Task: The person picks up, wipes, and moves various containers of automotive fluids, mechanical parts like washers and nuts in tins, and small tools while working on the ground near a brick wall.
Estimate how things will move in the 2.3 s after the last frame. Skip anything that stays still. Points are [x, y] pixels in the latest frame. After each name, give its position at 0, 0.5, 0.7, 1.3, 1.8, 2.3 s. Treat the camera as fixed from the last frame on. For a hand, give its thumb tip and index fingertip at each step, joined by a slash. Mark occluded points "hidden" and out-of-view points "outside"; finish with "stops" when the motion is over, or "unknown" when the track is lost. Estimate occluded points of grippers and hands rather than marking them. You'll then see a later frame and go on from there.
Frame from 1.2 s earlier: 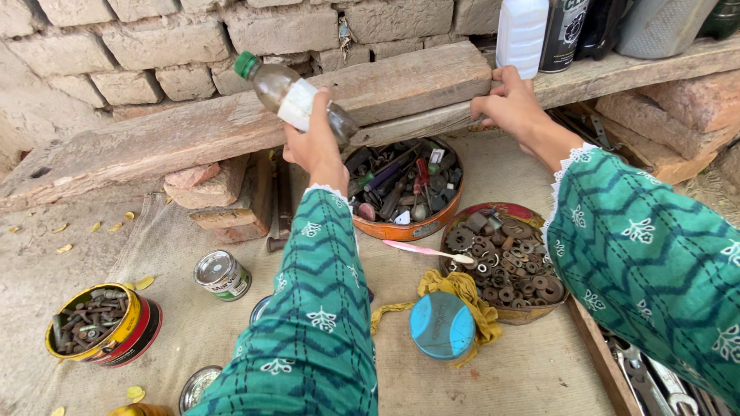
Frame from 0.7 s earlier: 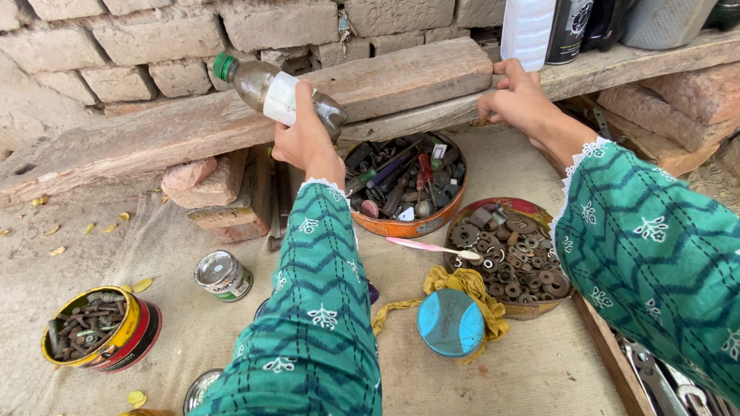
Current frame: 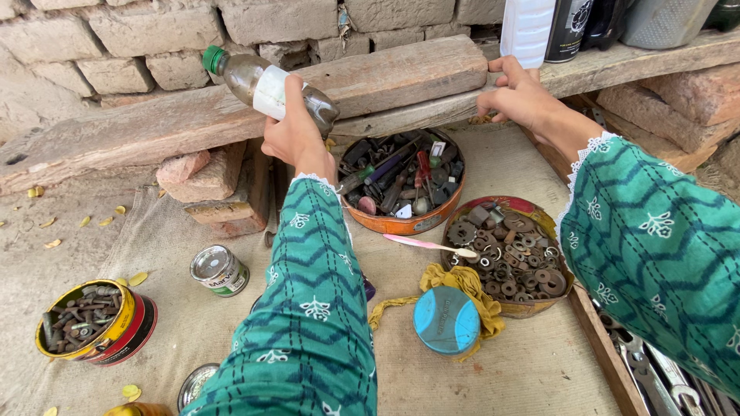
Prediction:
clear plastic bottle with green cap and white label: [272, 90] [270, 91] [269, 92] [264, 93] [264, 93] [386, 24]
left hand: [298, 78]/[294, 96] [294, 78]/[291, 94] [292, 77]/[291, 94] [285, 77]/[288, 97] [287, 79]/[286, 95] [427, 38]/[377, 34]

